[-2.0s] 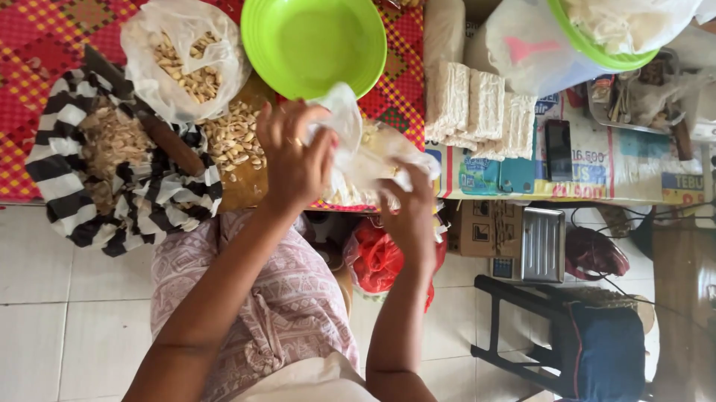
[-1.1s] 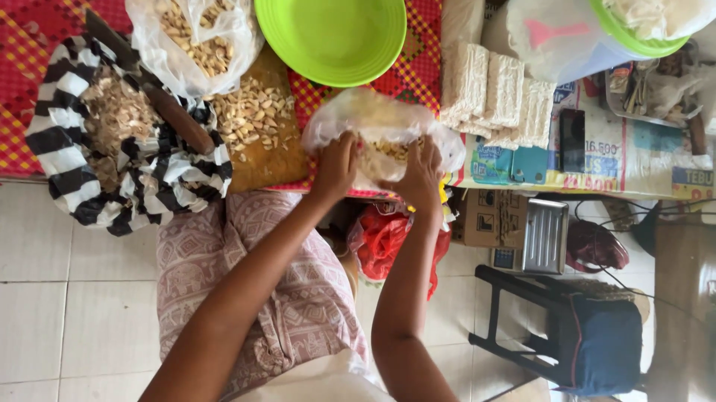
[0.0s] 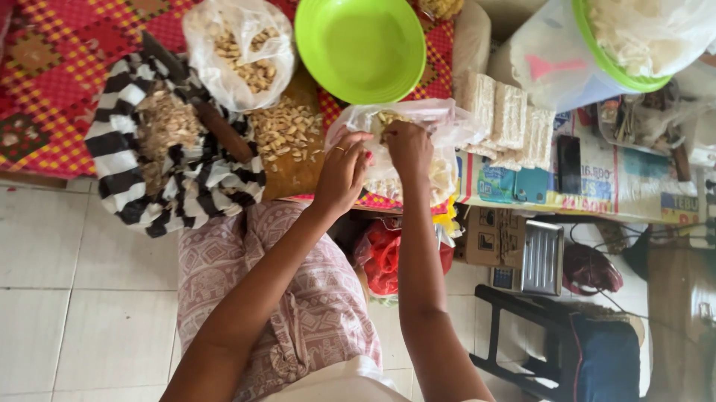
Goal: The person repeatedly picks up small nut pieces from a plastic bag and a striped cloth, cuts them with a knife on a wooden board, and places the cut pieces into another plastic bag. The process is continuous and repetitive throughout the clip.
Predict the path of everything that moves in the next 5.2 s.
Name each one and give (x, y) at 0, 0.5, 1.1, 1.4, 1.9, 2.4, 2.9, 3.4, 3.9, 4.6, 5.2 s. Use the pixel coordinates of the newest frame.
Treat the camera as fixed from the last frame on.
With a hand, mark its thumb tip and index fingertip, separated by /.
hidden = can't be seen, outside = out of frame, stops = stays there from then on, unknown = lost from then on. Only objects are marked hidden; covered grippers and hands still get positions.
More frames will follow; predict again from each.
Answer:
large knife with wooden handle: (199, 100) (199, 100) (199, 100) (154, 129) (155, 132) (79, 73) (164, 57) (105, 144) (99, 76) (68, 89) (160, 111)
black-and-white striped bag-lined basket of peels: (174, 142) (174, 142) (174, 142) (174, 142) (72, 169) (76, 161) (63, 166) (74, 168) (42, 135) (45, 141) (28, 157)
clear plastic bag of peeled pale pieces: (397, 132) (367, 139) (383, 142) stops
left hand: (363, 154)/(371, 141) (290, 164)/(294, 158) (114, 212)/(116, 194) (110, 198)/(101, 185) outside outside outside outside outside outside outside
right hand: (389, 133)/(387, 129) (377, 131)/(378, 121) (161, 132)/(161, 124) (171, 138)/(187, 121) (197, 177)/(194, 162) (106, 132)/(126, 121) (178, 121)/(186, 91) (131, 217)/(143, 167) (116, 139)/(118, 120) (115, 163)/(110, 128) (157, 168)/(173, 151)

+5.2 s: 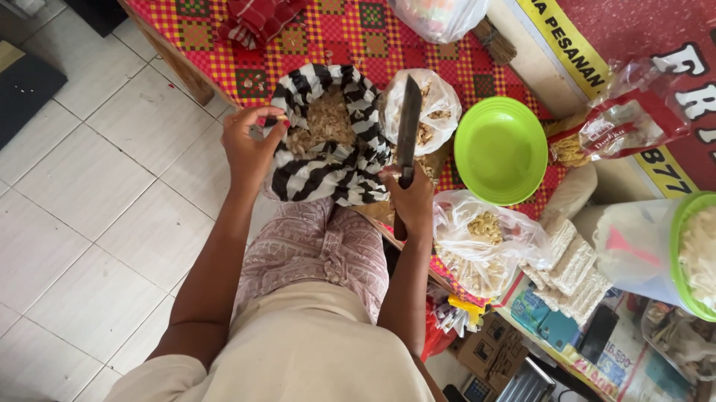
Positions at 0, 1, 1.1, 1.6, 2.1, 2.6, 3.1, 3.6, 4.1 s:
large knife with wooden handle: (406, 151) (394, 162) (399, 159) (408, 153) (388, 136) (378, 142) (393, 126) (397, 115) (392, 118)
black-and-white striped bag-lined basket of peels: (329, 134) (344, 129) (347, 128) (333, 121) stops
small pale clove-like piece: (282, 117) hidden hidden (305, 102) (370, 138) (369, 145) (383, 130) (388, 118) (384, 119)
left hand: (283, 124)/(278, 114) (323, 111)/(320, 108) (321, 103)/(318, 101) (306, 112)/(299, 96) (364, 144)/(362, 122) (364, 152)/(366, 138) (379, 136)/(381, 124) (382, 124)/(385, 113) (377, 126)/(379, 116)
right hand: (384, 176)/(393, 171) (378, 181)/(391, 180) (383, 180)/(394, 179) (392, 171)/(397, 173) (378, 153)/(383, 133) (371, 163)/(381, 146) (387, 149)/(400, 130) (389, 136)/(400, 122) (387, 141)/(396, 127)

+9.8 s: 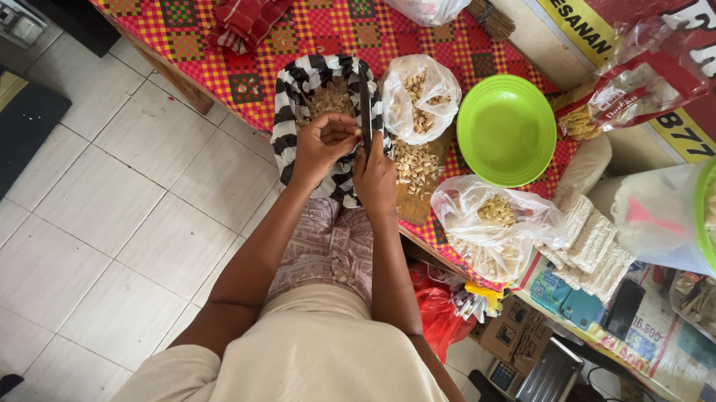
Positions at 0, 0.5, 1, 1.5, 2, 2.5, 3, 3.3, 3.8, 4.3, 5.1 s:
large knife with wooden handle: (366, 125) (371, 132) (364, 125) (368, 128) (372, 130) (379, 149) (544, 225) (512, 236) (510, 251) (486, 230) (445, 168)
left hand: (356, 139)/(353, 121) (352, 138)/(353, 125) (353, 139)/(352, 128) (354, 137)/(349, 121) (346, 130)/(346, 119) (357, 165)/(361, 148) (410, 194)/(418, 184) (419, 201)/(426, 193) (423, 160)/(435, 163) (422, 164)/(415, 169) (428, 154)/(431, 143)
right hand: (364, 150)/(371, 136) (367, 148)/(372, 140) (362, 148)/(370, 133) (362, 147)/(374, 130) (364, 147)/(371, 140) (378, 169)/(392, 157) (523, 228)/(526, 223) (499, 243)/(505, 242) (489, 247)/(496, 240) (468, 235)/(471, 223) (436, 175)/(444, 162)

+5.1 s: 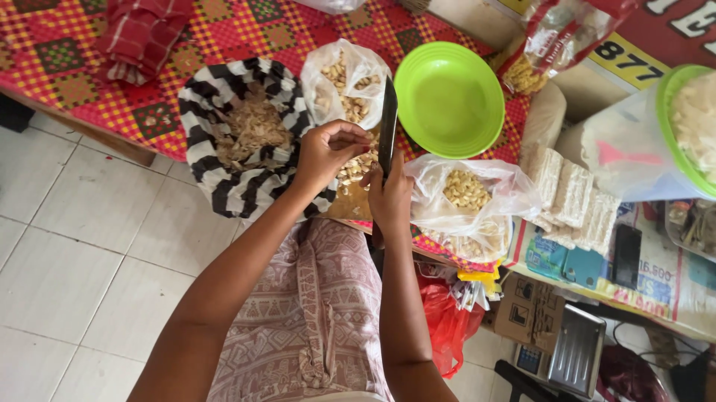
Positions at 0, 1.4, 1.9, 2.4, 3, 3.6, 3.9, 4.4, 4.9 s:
large knife with wooden handle: (385, 156) (317, 109) (322, 124) (502, 183) (458, 167) (341, 133) (301, 121) (302, 119) (309, 119)
small pale clove-like piece: (370, 143) (293, 113) (306, 136) hidden hidden hidden hidden hidden hidden
small pale clove-like piece: hidden hidden hidden hidden hidden (319, 121) (288, 115) (287, 120) (292, 114)
left hand: (364, 147)/(365, 135) (288, 115)/(293, 105) (300, 136)/(301, 133) (346, 150)/(355, 143) (359, 156)/(363, 153) (316, 124)/(312, 116) (287, 121)/(280, 116) stops
right hand: (379, 166)/(383, 151) (313, 127)/(316, 120) (310, 141)/(313, 130) (486, 189)/(494, 178) (441, 181)/(451, 171) (336, 147)/(339, 125) (297, 136)/(297, 116) (298, 131)/(303, 118) (304, 128)/(305, 102)

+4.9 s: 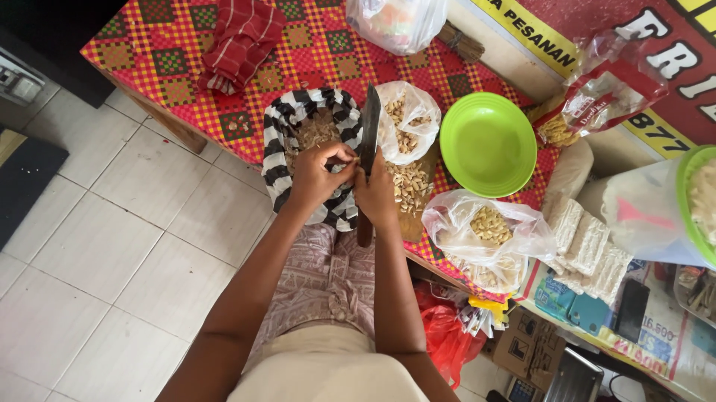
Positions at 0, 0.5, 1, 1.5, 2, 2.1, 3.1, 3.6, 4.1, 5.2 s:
large knife with wooden handle: (366, 162) (361, 150) (365, 146) (370, 145) (359, 144) (355, 143) stops
small pale clove-like piece: (356, 160) (348, 144) (355, 145) (339, 135) (349, 141) stops
left hand: (354, 163)/(345, 162) (346, 149)/(347, 136) (352, 150)/(355, 135) (334, 136)/(342, 126) (344, 146)/(345, 135) stops
right hand: (360, 168)/(365, 149) (350, 155)/(351, 139) (359, 152)/(367, 132) (364, 153)/(367, 141) (353, 155)/(360, 145) (354, 154)/(358, 143) (352, 156)/(354, 146) (349, 158)/(353, 143) (351, 161)/(356, 144) (354, 164)/(359, 145)

